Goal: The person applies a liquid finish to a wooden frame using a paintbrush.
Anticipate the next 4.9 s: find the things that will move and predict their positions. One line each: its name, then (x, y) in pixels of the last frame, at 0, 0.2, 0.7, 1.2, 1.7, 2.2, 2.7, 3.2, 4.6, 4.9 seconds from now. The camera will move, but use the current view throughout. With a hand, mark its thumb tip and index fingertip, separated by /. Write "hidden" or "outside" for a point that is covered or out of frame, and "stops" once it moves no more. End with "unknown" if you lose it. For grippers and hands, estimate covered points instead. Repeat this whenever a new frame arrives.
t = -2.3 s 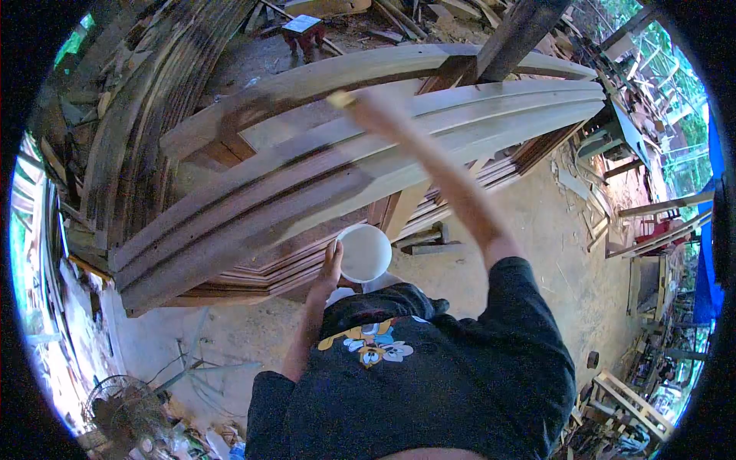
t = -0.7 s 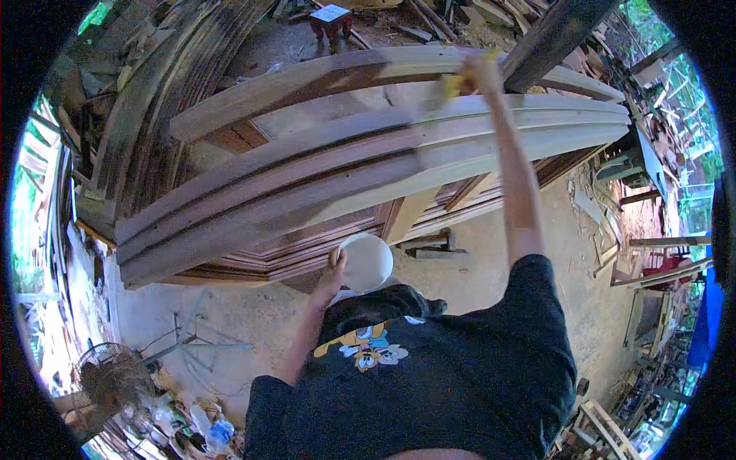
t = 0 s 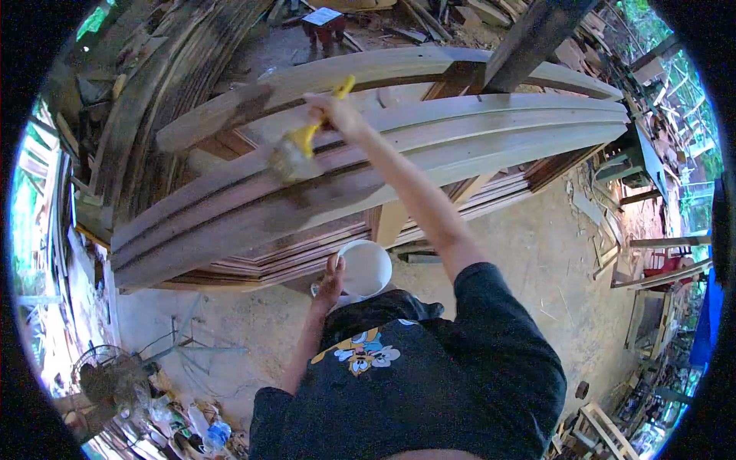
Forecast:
yellow-handled paintbrush: (311, 129) (430, 87) (324, 99) (293, 137) (211, 291) (241, 283) (247, 287) (323, 195) (124, 245) (216, 176)
white plastic cup: (363, 268) (359, 273) (346, 267) (275, 275) (241, 292) (254, 277) (268, 277) (276, 283) (241, 301) (239, 288)
left hand: (347, 271)/(343, 253) (336, 264)/(337, 262) (323, 273)/(325, 256) (252, 272)/(257, 264) (222, 286)/(230, 276) (228, 272)/(239, 266) (242, 277)/(249, 267) (244, 283)/(255, 274) (222, 282)/(230, 270) (215, 287)/(225, 275)
right hand: (309, 95)/(307, 108) (435, 60)/(433, 67) (329, 109)/(341, 104) (295, 108)/(291, 109) (209, 297)/(207, 286) (237, 260)/(239, 265) (240, 266)/(250, 282) (345, 172)/(344, 193) (109, 236)/(121, 240) (207, 143)/(215, 141)

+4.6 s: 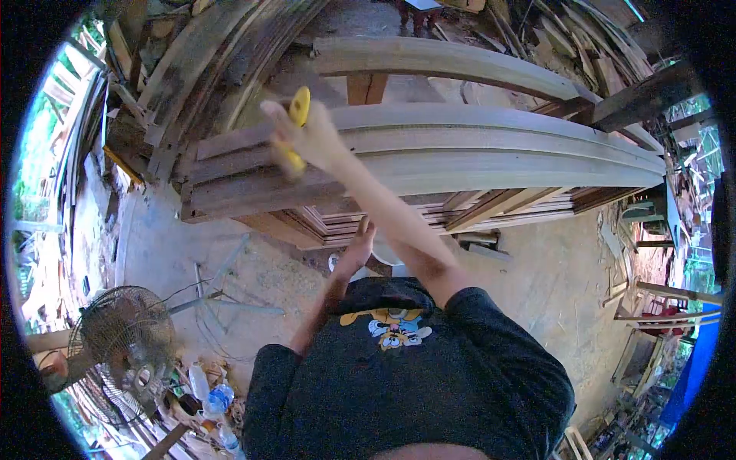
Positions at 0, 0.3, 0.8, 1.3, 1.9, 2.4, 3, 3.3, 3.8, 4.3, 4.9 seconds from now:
yellow-handled paintbrush: (292, 138) (432, 110) (361, 65) (409, 34) (187, 138) (303, 79) (234, 213) (244, 249) (177, 197) (169, 177) (253, 130)
white plastic cup: (386, 250) (391, 235) (382, 231) (360, 231) (308, 238) (319, 233) (286, 247) (284, 250) (255, 263) (244, 264) (270, 260)
left hand: (375, 224)/(372, 214) (365, 228)/(365, 219) (354, 223)/(357, 220) (329, 221)/(338, 217) (277, 233)/(294, 228) (290, 225)/(301, 220) (252, 252)/(269, 244) (240, 252)/(256, 241) (234, 283)/(244, 269) (225, 284)/(237, 272) (246, 272)/(258, 265)
right hand: (271, 115)/(282, 130) (447, 76)/(443, 78) (350, 66)/(365, 67) (391, 31)/(406, 40) (173, 109)/(189, 121) (307, 80)/(316, 78) (209, 197)/(223, 206) (229, 255)/(237, 252) (158, 188)/(172, 187) (157, 166)/(168, 167) (224, 125)/(241, 110)

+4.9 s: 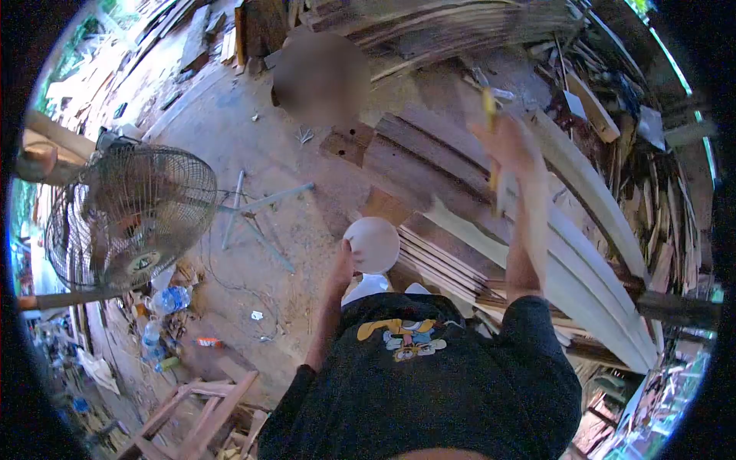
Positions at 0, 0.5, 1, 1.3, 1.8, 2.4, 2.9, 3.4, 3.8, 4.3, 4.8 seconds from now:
yellow-handled paintbrush: (493, 155) (391, 105) (603, 283) (555, 221) (474, 156) (583, 282) (481, 342) (496, 330) (387, 265) (450, 260) (591, 346)
white plastic cup: (371, 245) (396, 250) (414, 261) (430, 272) (412, 265) (443, 288) (461, 307) (422, 322) (342, 324) (388, 321) (481, 346)
left hand: (344, 241)/(351, 239) (376, 237)/(378, 234) (393, 274)/(398, 239) (413, 266)/(415, 248) (396, 248)/(400, 246) (430, 266)/(429, 258) (446, 306)/(444, 289) (404, 317)/(408, 306) (319, 319)/(325, 310) (373, 317)/(371, 298) (473, 342)/(470, 330)
right hand: (477, 126)/(492, 127) (398, 114)/(411, 116) (618, 267)/(609, 265) (553, 232)/(554, 236) (482, 147)/(480, 148) (584, 282)/(587, 280) (482, 349)/(484, 344) (503, 329)/(496, 326) (380, 270)/(376, 262) (441, 291)/(437, 280) (571, 363)/(578, 354)

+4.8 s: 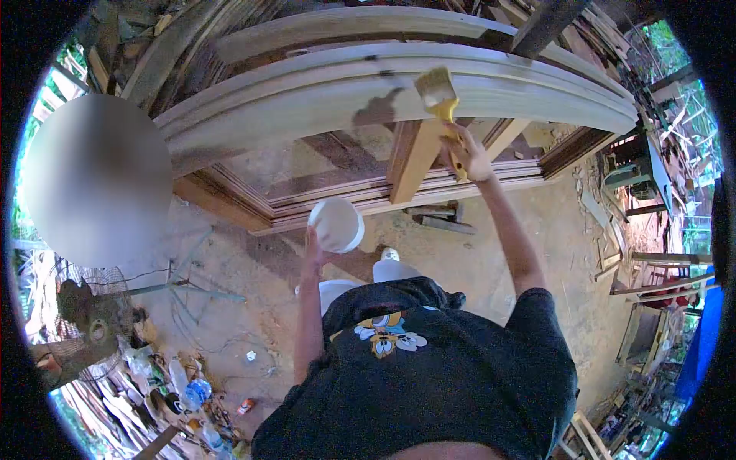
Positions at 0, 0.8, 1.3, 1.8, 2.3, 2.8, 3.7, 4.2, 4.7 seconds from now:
yellow-handled paintbrush: (446, 115) (473, 131) (437, 178) (451, 193) (464, 217) (255, 163) (157, 183) (215, 190) (258, 162)
white plastic cup: (336, 225) (384, 204) (378, 206) (424, 194) (440, 206) (340, 231) (305, 243) (295, 237) (283, 213)
left hand: (307, 226)/(315, 221) (359, 199)/(362, 198) (355, 198)/(362, 202) (416, 214)/(404, 185) (432, 214)/(418, 193) (315, 236)/(319, 235) (294, 242)/(287, 234) (280, 237)/(275, 232) (263, 218)/(271, 216)
right hand: (447, 153)/(442, 138) (472, 153)/(470, 141) (438, 177)/(438, 174) (453, 189)/(453, 191) (465, 223)/(464, 220) (284, 186)/(271, 185) (173, 210)/(169, 208) (216, 208)/(208, 202) (274, 188)/(265, 182)

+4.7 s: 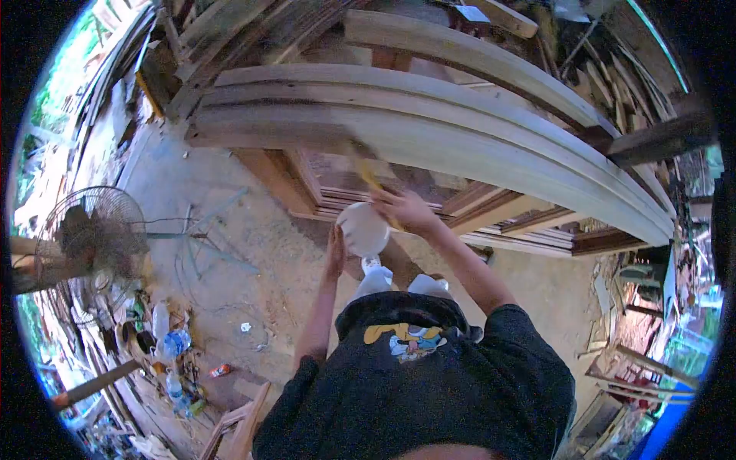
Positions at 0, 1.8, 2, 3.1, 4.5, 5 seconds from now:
yellow-handled paintbrush: (371, 179) (602, 237) (552, 226) (524, 301) (467, 250) (500, 240)
white plastic cup: (362, 229) (475, 263) (491, 278) (495, 280) (435, 247) (437, 244)
left hand: (342, 229)/(345, 224) (468, 252)/(454, 243) (484, 272)/(471, 263) (488, 275)/(480, 260) (425, 250)/(426, 247) (419, 261)/(418, 254)
right hand: (380, 215)/(373, 204) (583, 246)/(587, 244) (542, 249)/(543, 235) (524, 293)/(522, 297) (467, 249)/(466, 248) (495, 247)/(497, 245)

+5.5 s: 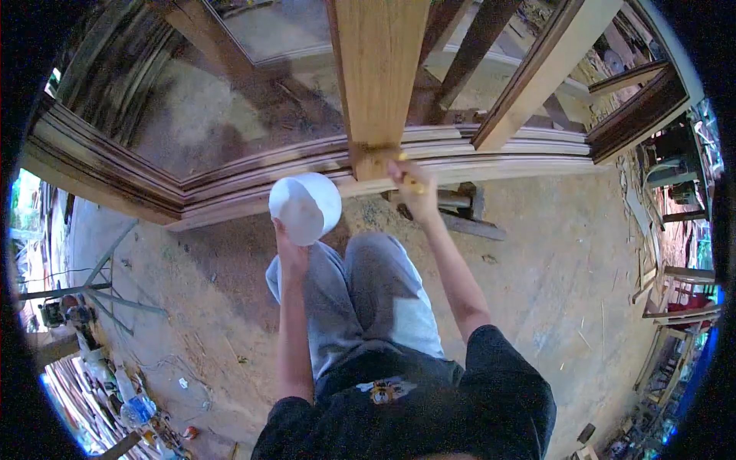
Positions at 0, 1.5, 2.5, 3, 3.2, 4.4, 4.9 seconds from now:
yellow-handled paintbrush: (398, 171) (405, 143) outside (372, 179) (377, 179) hidden hidden
white plastic cup: (305, 207) (324, 194) (308, 188) (302, 186) (303, 191) (325, 280) (339, 231)
left hand: (280, 218)/(294, 207) (283, 238)/(295, 226) (283, 203)/(298, 186) (280, 208)/(294, 190) (277, 208)/(293, 191) (270, 285)/(298, 266) (264, 233)/(286, 207)
right hand: (393, 173)/(395, 169) (400, 142)/(402, 141) outside (368, 185)/(369, 181) (369, 179)/(372, 176) unknown

